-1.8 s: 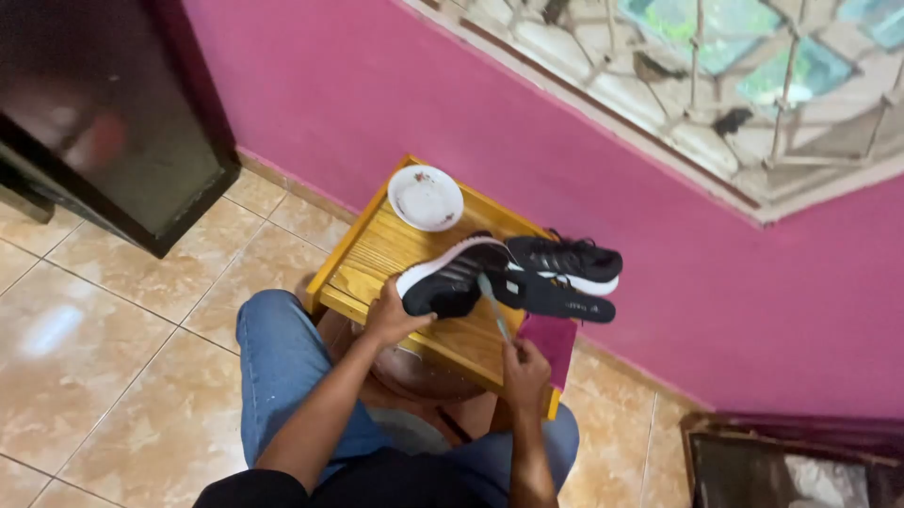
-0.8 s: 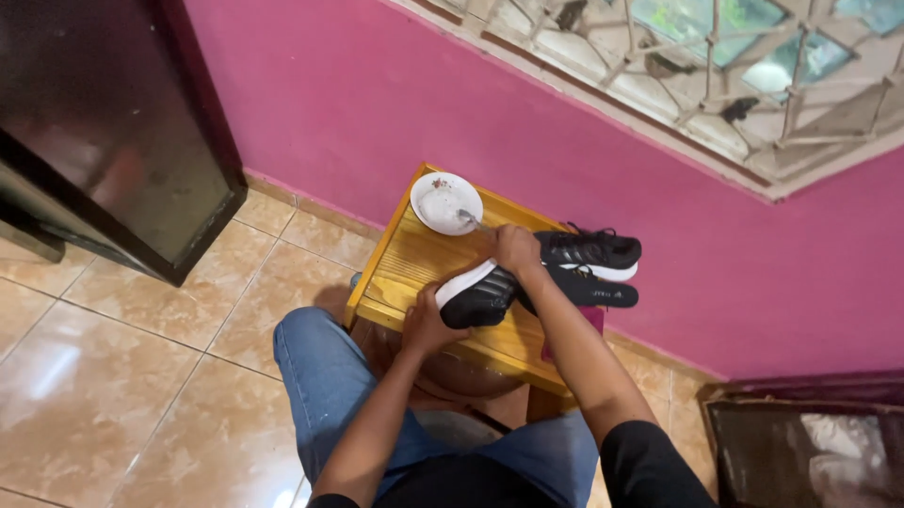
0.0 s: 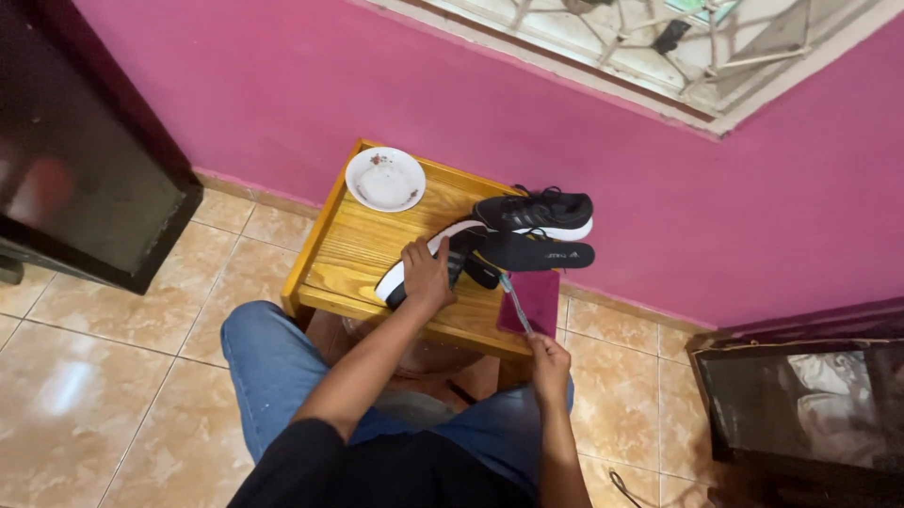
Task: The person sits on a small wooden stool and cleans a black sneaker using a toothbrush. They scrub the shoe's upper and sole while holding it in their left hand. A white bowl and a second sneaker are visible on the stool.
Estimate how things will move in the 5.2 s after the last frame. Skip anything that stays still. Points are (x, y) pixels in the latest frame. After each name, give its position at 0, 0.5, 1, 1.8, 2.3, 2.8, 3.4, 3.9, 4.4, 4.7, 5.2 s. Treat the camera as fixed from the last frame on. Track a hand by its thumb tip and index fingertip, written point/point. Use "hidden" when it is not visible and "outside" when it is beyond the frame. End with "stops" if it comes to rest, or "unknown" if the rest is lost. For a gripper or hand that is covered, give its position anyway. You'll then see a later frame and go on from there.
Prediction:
black sneaker with white sole: (445, 260) (440, 224) (441, 221) (461, 242) (451, 233) (451, 236) (444, 236) (436, 230) (438, 228) (435, 227) (448, 225)
toothbrush: (518, 308) (505, 322) (467, 283) (471, 287) (458, 279) (455, 282) (438, 289) (438, 293) (439, 300) (440, 293) (447, 298)
left hand: (451, 298)/(443, 238) (446, 233)/(405, 189) (438, 237)/(415, 181) (443, 240)/(451, 202) (433, 239)/(432, 192) (433, 242)/(433, 196) (429, 243)/(423, 197) (421, 237)/(411, 191) (421, 229)/(408, 191) (421, 229)/(407, 195) (427, 219)/(422, 188)
right hand: (533, 336)/(525, 333) (530, 342)/(523, 340) (486, 305)/(483, 309) (482, 297)/(475, 294) (472, 302)/(464, 287) (465, 298)/(466, 308) (444, 300)/(439, 297) (445, 309)/(437, 300) (445, 322)/(440, 314) (446, 321)/(441, 308) (452, 324)/(449, 316)

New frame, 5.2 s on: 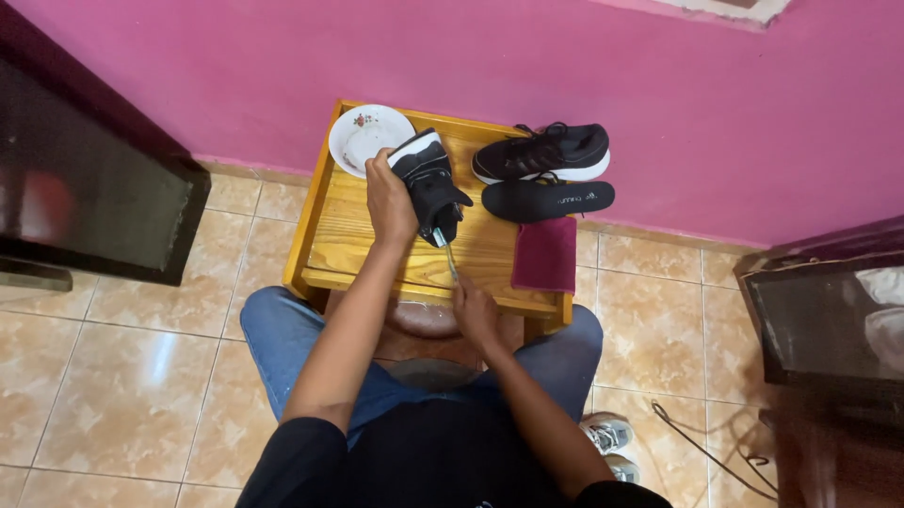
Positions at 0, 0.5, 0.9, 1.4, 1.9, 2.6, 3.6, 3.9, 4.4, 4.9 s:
black sneaker with white sole: (429, 185) (438, 186) (462, 193) (470, 194) (460, 192) (449, 187) (457, 190) (459, 192) (447, 196) (439, 194)
toothbrush: (449, 258) (453, 257) (461, 246) (457, 240) (451, 246) (453, 237) (465, 230) (455, 246) stops
left hand: (406, 180)/(392, 147) (408, 174)/(402, 149) (434, 179)/(438, 149) (444, 174)/(448, 147) (432, 177)/(435, 143) (422, 182)/(421, 141) (426, 188)/(435, 140) (428, 192)/(436, 142) (451, 211)/(425, 153) (461, 167)/(444, 130)
right hand: (457, 286)/(454, 276) (460, 276)/(460, 278) (469, 262)/(459, 246) (462, 252)/(466, 253) (459, 262)/(458, 270) (474, 219)/(472, 230) (474, 238)/(466, 237) (463, 259)/(459, 257) (458, 263)/(450, 249) (454, 254)/(449, 245)

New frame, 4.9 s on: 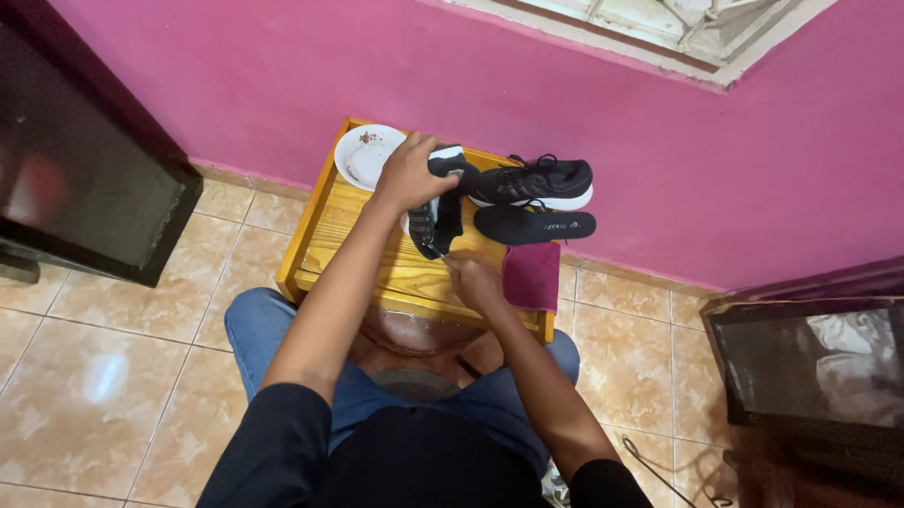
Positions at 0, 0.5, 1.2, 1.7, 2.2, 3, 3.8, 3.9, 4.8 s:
black sneaker with white sole: (439, 205) (428, 204) (418, 209) (418, 206) (420, 201) (433, 196) (439, 197) (439, 198) (431, 199)
left hand: (462, 181)/(448, 148) (456, 164)/(454, 139) (436, 184)/(439, 153) (430, 186)/(431, 156) (433, 165)/(429, 137) (444, 151)/(441, 127) (451, 155)/(450, 128) (455, 158)/(453, 133) (454, 161)/(455, 134)
right hand: (446, 266)/(441, 258) (450, 258)/(462, 265) (446, 270)/(435, 258) (437, 277)/(430, 262) (443, 283)/(439, 277) (452, 284)/(449, 271) (447, 287)/(445, 272) (459, 289)/(454, 271) (459, 292)/(449, 275)

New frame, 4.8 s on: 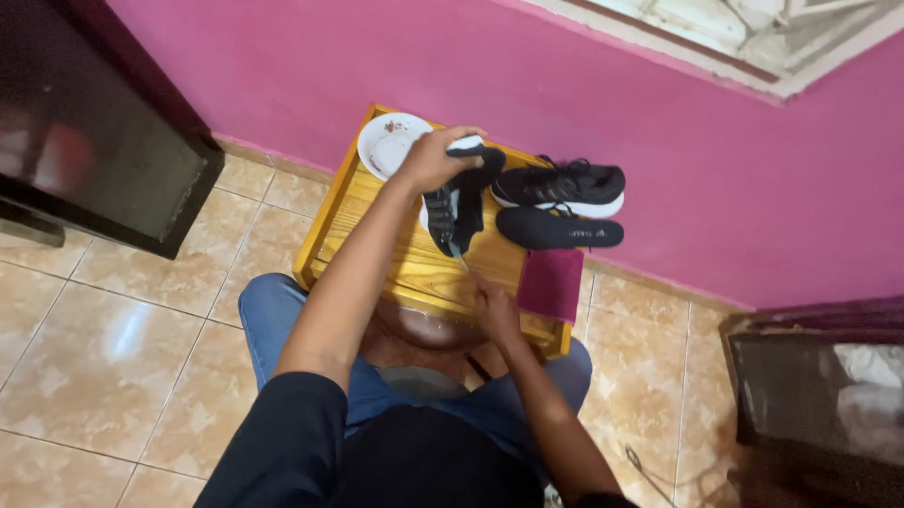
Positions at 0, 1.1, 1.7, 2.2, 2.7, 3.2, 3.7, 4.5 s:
black sneaker with white sole: (456, 199) (464, 194) (466, 197) (468, 213) (473, 210) (470, 208) stops
toothbrush: (463, 265) (464, 262) (464, 266) (466, 254) (468, 246) hidden hidden (466, 244)
left hand: (484, 161)/(487, 132) (485, 150)/(484, 123) (488, 156)/(492, 128) (506, 190)/(510, 160) (515, 180)/(518, 150) (510, 176)/(513, 147) stops
right hand: (477, 294)/(467, 276) (467, 278)/(464, 258) (469, 293)/(467, 276) (466, 265)/(467, 266) (478, 255)/(478, 252) (481, 247)/(480, 254) stops

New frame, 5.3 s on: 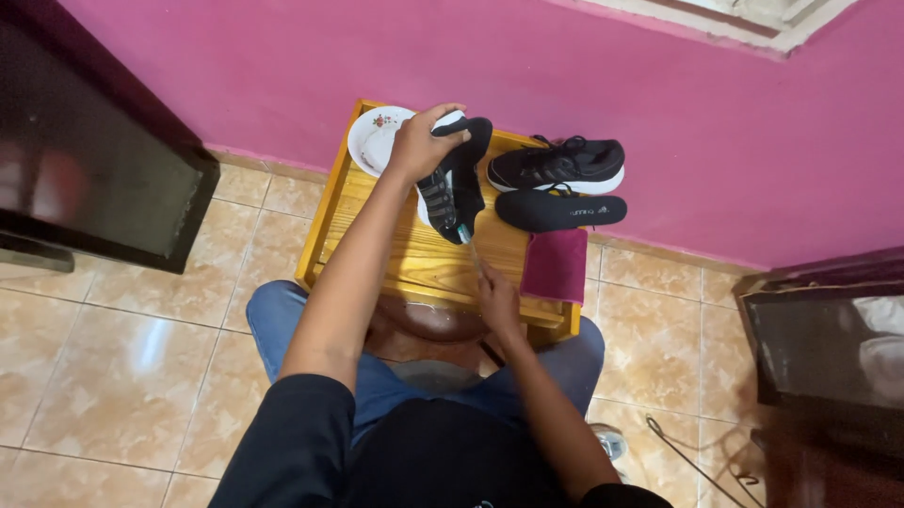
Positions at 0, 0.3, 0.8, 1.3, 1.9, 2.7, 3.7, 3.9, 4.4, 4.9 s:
left hand: (469, 137)/(465, 107) (462, 132)/(455, 104) (462, 131)/(454, 104) (461, 132)/(454, 105) (462, 130)/(455, 104) (462, 129)/(454, 103) (481, 137)/(478, 109) (475, 135)/(471, 107) (472, 132)/(466, 106) (447, 123)/(435, 98)
right hand: (482, 277)/(480, 259) (472, 282)/(470, 262) (484, 282)/(480, 263) (467, 286)/(464, 264) (463, 281)/(462, 259) (491, 278)/(484, 257) (485, 270)/(479, 268) (489, 264)/(480, 255) (484, 283)/(478, 266) (484, 281)/(478, 263)

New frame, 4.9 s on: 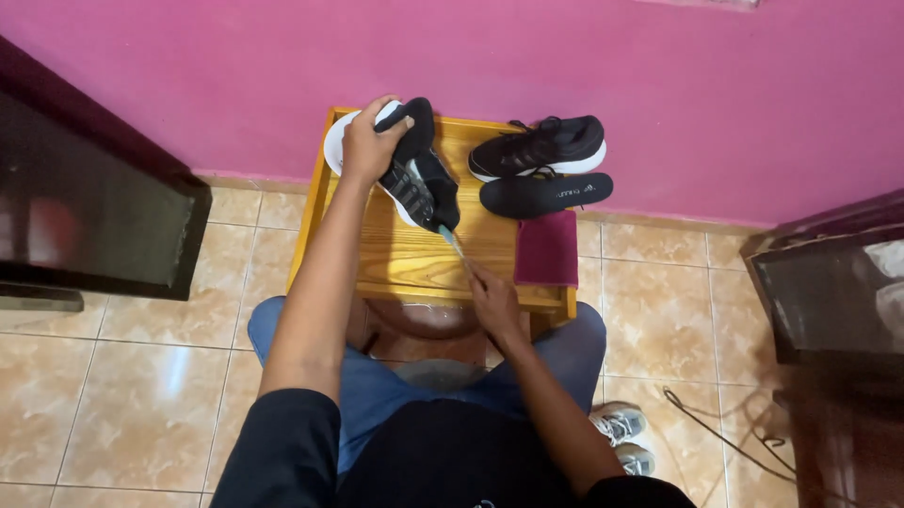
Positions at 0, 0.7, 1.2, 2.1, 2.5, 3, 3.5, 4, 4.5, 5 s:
black sneaker with white sole: (417, 168) (438, 176) (435, 173) (436, 176) (446, 186) (452, 188) (450, 186) (435, 181) (428, 188) (430, 191)
toothbrush: (458, 250) (450, 240) (446, 241) (460, 253) (463, 232) (461, 225) (464, 219) (467, 221) (449, 242) (454, 233)
left hand: (413, 122)/(398, 98) (451, 129)/(445, 101) (446, 129)/(438, 101) (445, 128)/(440, 98) (469, 138)/(466, 110) (479, 137)/(483, 117) (473, 139)/(474, 117) (452, 140)/(448, 108) (448, 151)/(441, 120) (454, 156)/(449, 124)
right hand: (472, 276)/(465, 259) (456, 251)/(448, 239) (451, 249)/(444, 239) (474, 278)/(468, 263) (463, 236)/(463, 229) (470, 233)/(469, 238) (481, 220)/(480, 227) (477, 227)/(483, 226) (450, 247)/(448, 258) (464, 237)/(466, 243)

